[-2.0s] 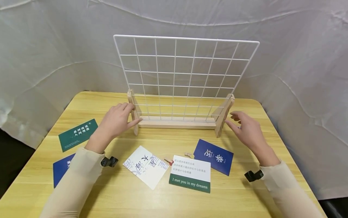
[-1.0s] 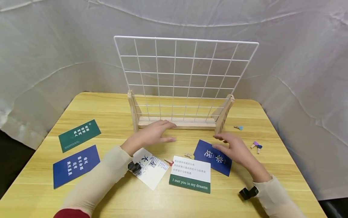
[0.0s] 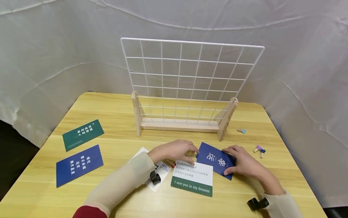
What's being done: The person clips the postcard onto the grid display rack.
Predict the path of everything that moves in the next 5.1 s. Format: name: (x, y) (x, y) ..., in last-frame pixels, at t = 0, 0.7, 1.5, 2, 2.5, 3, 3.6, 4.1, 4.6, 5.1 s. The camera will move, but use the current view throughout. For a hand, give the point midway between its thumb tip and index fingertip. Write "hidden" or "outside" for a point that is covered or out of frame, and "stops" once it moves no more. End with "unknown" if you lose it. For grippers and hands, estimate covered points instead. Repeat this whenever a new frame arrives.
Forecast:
blue postcard with two large white characters: (216, 160) (216, 160) (216, 160) (216, 159) (216, 158) (217, 157) (217, 152) (217, 148) (217, 142) (219, 140)
wooden clip with yellow heart: hidden hidden (194, 158) (194, 160) (195, 159) (194, 155) (193, 148) (192, 144) (190, 135) (190, 124)
left hand: (198, 159) (197, 159) (195, 159) (198, 162) (199, 159) (198, 156) (196, 149) (195, 145) (193, 135) (192, 123)
right hand: (224, 161) (226, 163) (227, 162) (226, 162) (225, 160) (226, 156) (229, 152) (231, 146) (230, 143) (233, 136)

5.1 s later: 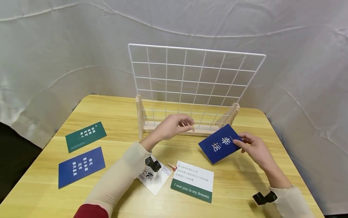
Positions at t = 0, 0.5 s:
blue postcard with two large white characters: (221, 144) (223, 132)
wooden clip with yellow heart: (192, 127) (193, 118)
left hand: (194, 127) (196, 116)
right hand: (235, 140) (239, 128)

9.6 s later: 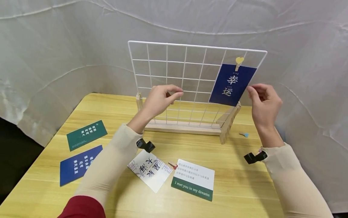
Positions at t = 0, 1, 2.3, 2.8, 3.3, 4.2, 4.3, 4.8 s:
left hand: (184, 93) (180, 122) (183, 154) (181, 160) (178, 166) stops
right hand: (252, 87) (243, 117) (214, 152) (208, 163) (206, 172) (204, 179) stops

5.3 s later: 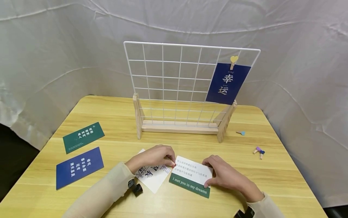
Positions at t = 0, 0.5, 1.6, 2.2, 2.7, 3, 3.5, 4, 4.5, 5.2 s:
white and green postcard with English text: (191, 176) (191, 174) (191, 173) (192, 172) (194, 168) (195, 163) (195, 156) (195, 148) (196, 140) (195, 126)
wooden clip with red heart: (173, 164) (174, 161) (173, 155) (171, 149) (171, 148) (170, 145) (169, 142) (168, 135) (170, 124) (174, 108)
left hand: (176, 164) (176, 162) (177, 158) (176, 151) (173, 147) (172, 145) (170, 141) (170, 134) (171, 123) (174, 108)
right hand: (203, 175) (203, 173) (203, 172) (203, 170) (205, 163) (207, 156) (209, 149) (210, 143) (211, 132) (213, 119)

